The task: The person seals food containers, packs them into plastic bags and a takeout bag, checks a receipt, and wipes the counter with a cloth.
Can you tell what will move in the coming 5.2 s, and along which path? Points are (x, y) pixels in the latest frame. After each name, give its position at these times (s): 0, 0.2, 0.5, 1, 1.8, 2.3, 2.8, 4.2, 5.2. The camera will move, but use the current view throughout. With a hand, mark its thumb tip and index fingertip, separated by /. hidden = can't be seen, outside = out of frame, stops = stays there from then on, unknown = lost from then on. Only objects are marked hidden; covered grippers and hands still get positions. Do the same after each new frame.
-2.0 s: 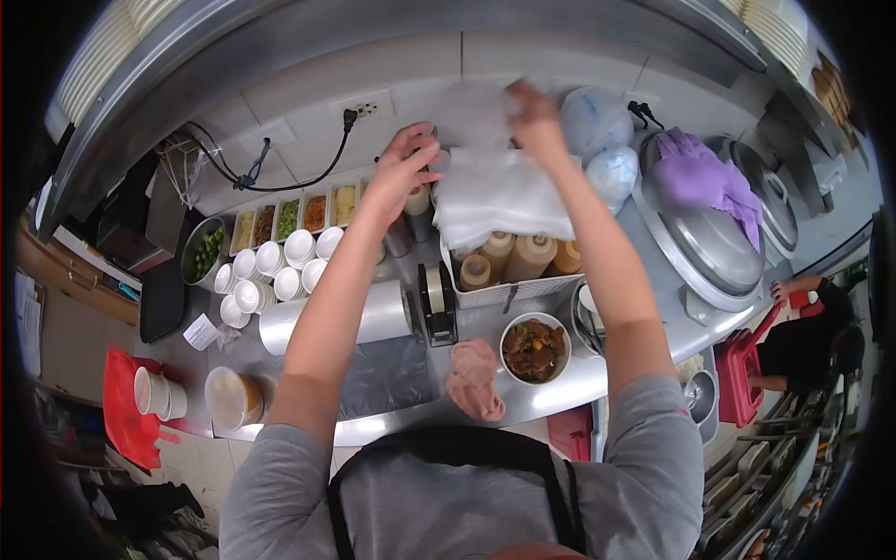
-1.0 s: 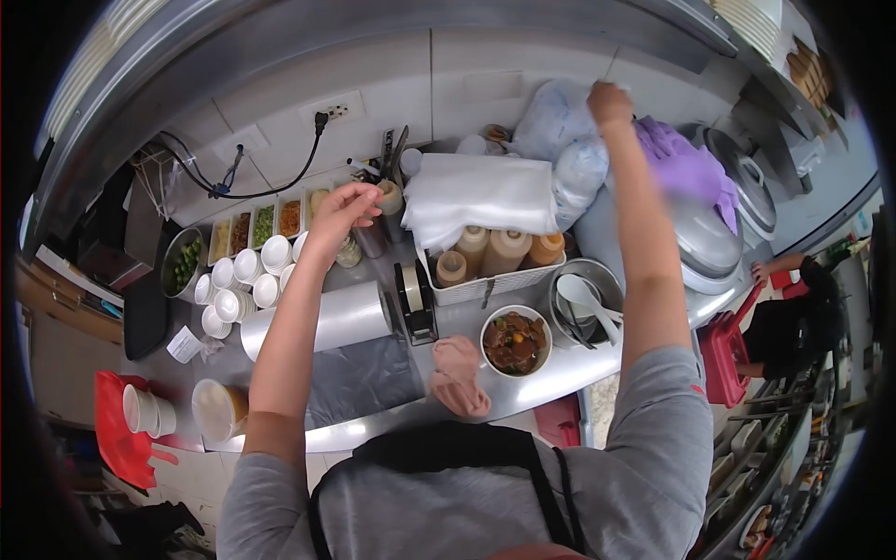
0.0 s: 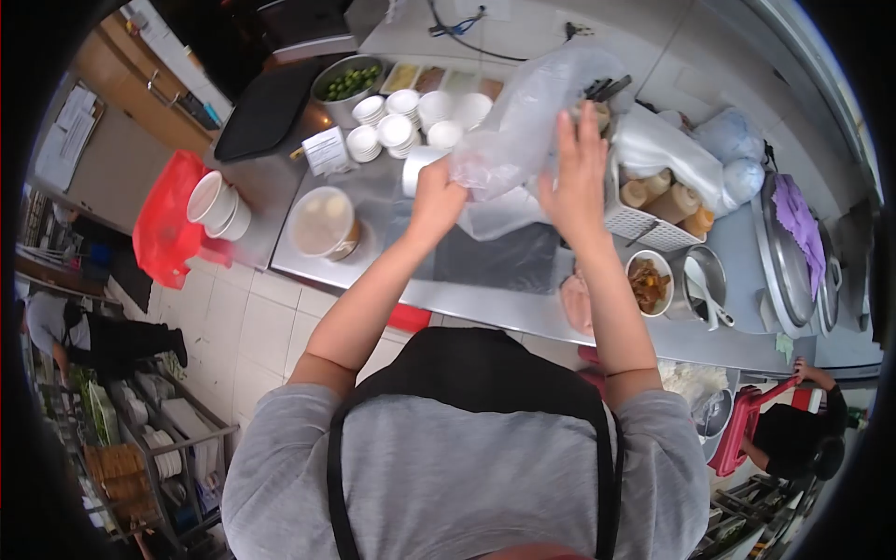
clear plastic bag: (525, 140) (403, 173) (388, 192) (381, 253) (369, 199) (337, 283) (301, 282) (330, 229) (325, 228)
clear lidded soup tub: (325, 224) (325, 224) (325, 224) (325, 224) (325, 224) (324, 224) (326, 224) (328, 169) (331, 219)
left hand: (468, 166)/(477, 158) (370, 196)/(384, 200) (339, 234)/(351, 236) (387, 201)/(382, 198) (327, 194)/(333, 183) (294, 298)/(306, 282) (265, 298)/(273, 279) (311, 254)/(307, 222) (305, 241)/(300, 213)
right hand: (540, 169)/(563, 110) (481, 183)/(527, 126) (472, 195)/(485, 154) (397, 205)/(386, 187) (410, 191)/(419, 174) (353, 221)/(362, 210) (357, 198)/(350, 236) (357, 171)/(372, 138) (352, 219)/(361, 193)

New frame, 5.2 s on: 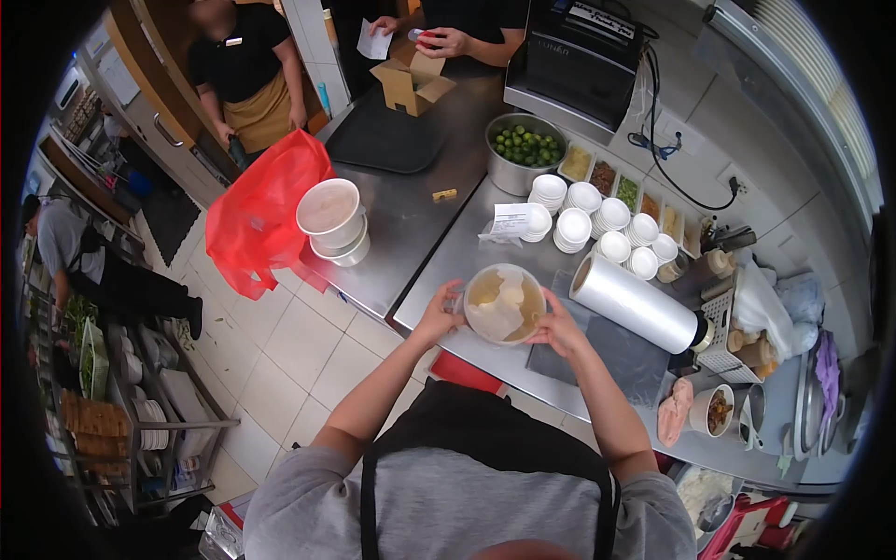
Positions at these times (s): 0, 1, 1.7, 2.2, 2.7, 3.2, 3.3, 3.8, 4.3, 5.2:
clear plastic bag: (493, 311) (503, 311) (506, 303) (516, 296) (495, 300) (509, 291) (507, 292) (506, 297) (512, 293) (534, 289)
clear lidded soup tub: (504, 304) (500, 310) (503, 305) (488, 311) (491, 310) (507, 306) (507, 307) (502, 307) (505, 302) (511, 309)
left hand: (466, 317)/(460, 280) (484, 273)/(482, 266) (460, 305)/(452, 303) (464, 275)/(456, 271) (481, 324)/(474, 255) (516, 290)/(519, 278) (509, 281)/(512, 273) (523, 312)/(523, 272) (523, 302)/(525, 286) (528, 329)/(514, 260)
right hand: (535, 316)/(539, 286) (526, 289)/(524, 261) (556, 285)/(551, 282) (597, 257)/(589, 252) (514, 289)/(509, 285) (542, 310)/(540, 286) (527, 333)/(539, 291) (502, 298)/(508, 282) (487, 382)/(465, 361) (510, 293)/(508, 285)

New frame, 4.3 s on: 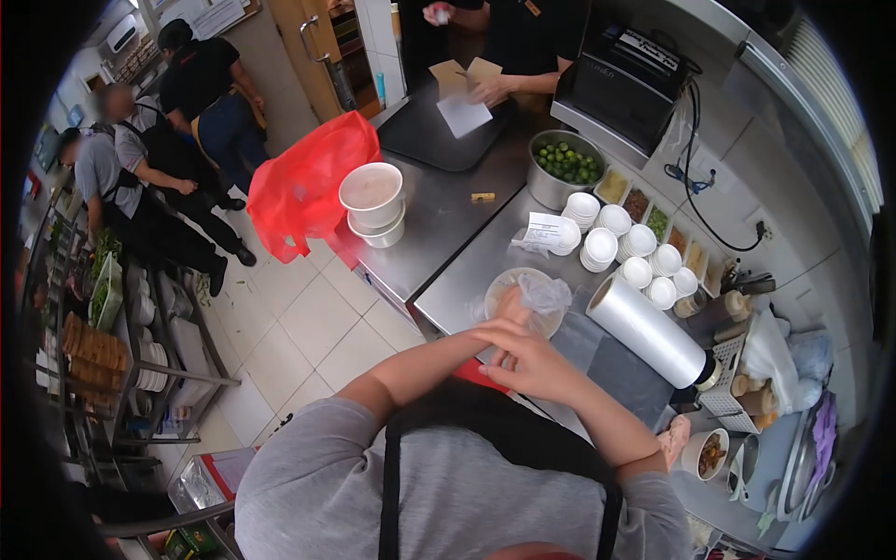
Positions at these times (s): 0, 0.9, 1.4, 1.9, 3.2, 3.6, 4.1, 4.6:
clear plastic bag: (532, 298) (553, 296) (521, 301) (534, 295) (529, 311) stops
left hand: (541, 308)/(545, 294) (541, 332)/(539, 264) (540, 316)/(546, 291) (540, 301)/(542, 294) (537, 311)/(540, 308) (536, 302)/(540, 304) (542, 327)/(536, 319) (531, 325)/(528, 318)
right hand: (493, 367)/(476, 342) (530, 297)/(529, 289) (520, 316)/(521, 307) (539, 326)/(533, 291) (548, 316)/(534, 330) (560, 302)/(535, 301) (551, 329)/(560, 327) (557, 344)/(564, 349)

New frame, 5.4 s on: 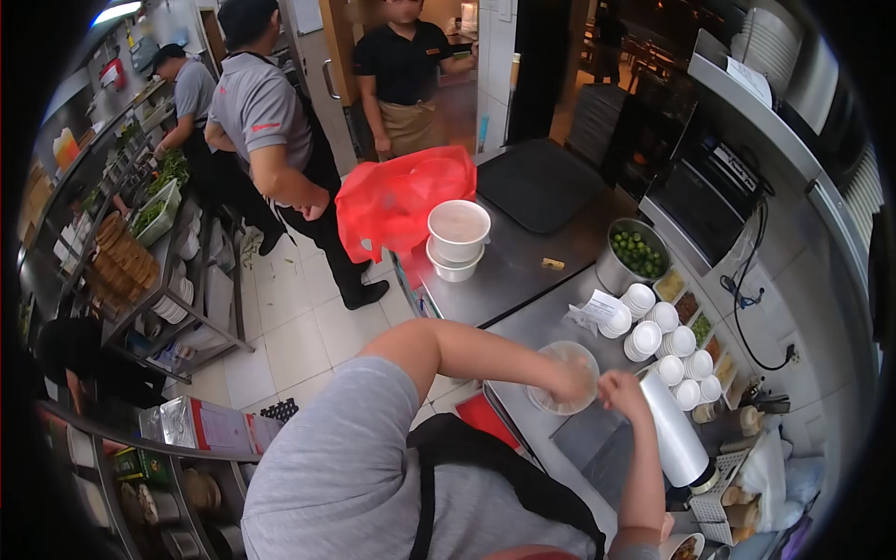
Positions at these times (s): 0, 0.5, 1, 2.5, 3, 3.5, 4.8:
left hand: (553, 393)/(563, 391) (550, 397)/(560, 390) (560, 385)/(567, 379) (564, 369)/(565, 363) (570, 369)/(575, 367) (567, 366)/(572, 365) (573, 372)/(573, 369)
right hand: (602, 377)/(599, 384) (552, 381)/(536, 374) (571, 360)/(568, 357) (570, 376)/(571, 373) (573, 373)/(574, 373) (574, 371)/(576, 372) (601, 343)/(590, 350)

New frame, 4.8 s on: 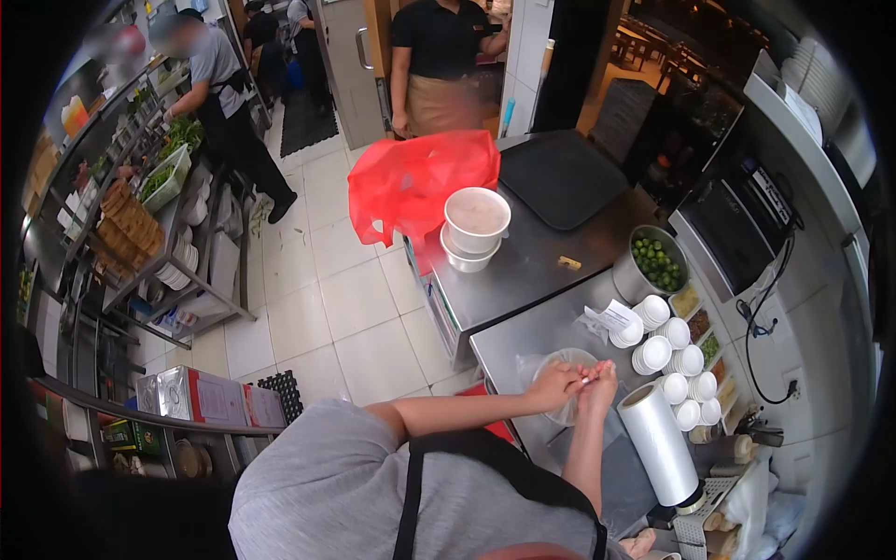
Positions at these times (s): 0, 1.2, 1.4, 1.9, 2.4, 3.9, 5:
clear plastic bag: (564, 384) (564, 358) (498, 274) (380, 153) (427, 172) stops
clear lidded soup tub: (567, 385) (567, 359) (502, 275) (378, 155) (427, 174) hidden hidden
white paper bowl of stew: outside outside outside outside outside outside (601, 451)
red takeout bag: (413, 182) (413, 182) (413, 182) (425, 166) (415, 155) (441, 171) (441, 171)
left hand: (580, 383)/(580, 379) (400, 208)/(390, 181) (377, 185)/(374, 157) (351, 148)/(357, 137) (369, 127)/(381, 118) (445, 192)/(441, 166) (519, 280)/(519, 254)
right hand: (612, 356)/(600, 363) (594, 357)/(602, 351) (541, 267)/(549, 255) (404, 146)/(409, 140) (434, 159)/(434, 157) outside (614, 486)/(613, 478)

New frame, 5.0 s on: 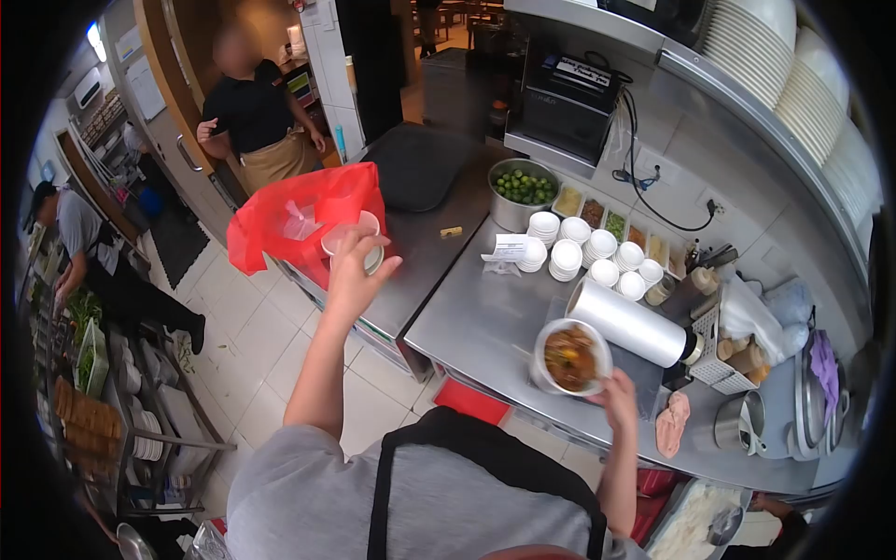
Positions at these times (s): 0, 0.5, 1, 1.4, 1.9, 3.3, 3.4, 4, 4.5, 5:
white paper bowl of stew: (571, 357) (484, 319) stops
left hand: (395, 259)/(384, 239) (441, 245)/(436, 221) (745, 259)/(757, 239) (854, 214)/(858, 193) unknown
right hand: (602, 376)/(598, 370) (537, 329)/(539, 327) (868, 241)/(871, 251) unknown

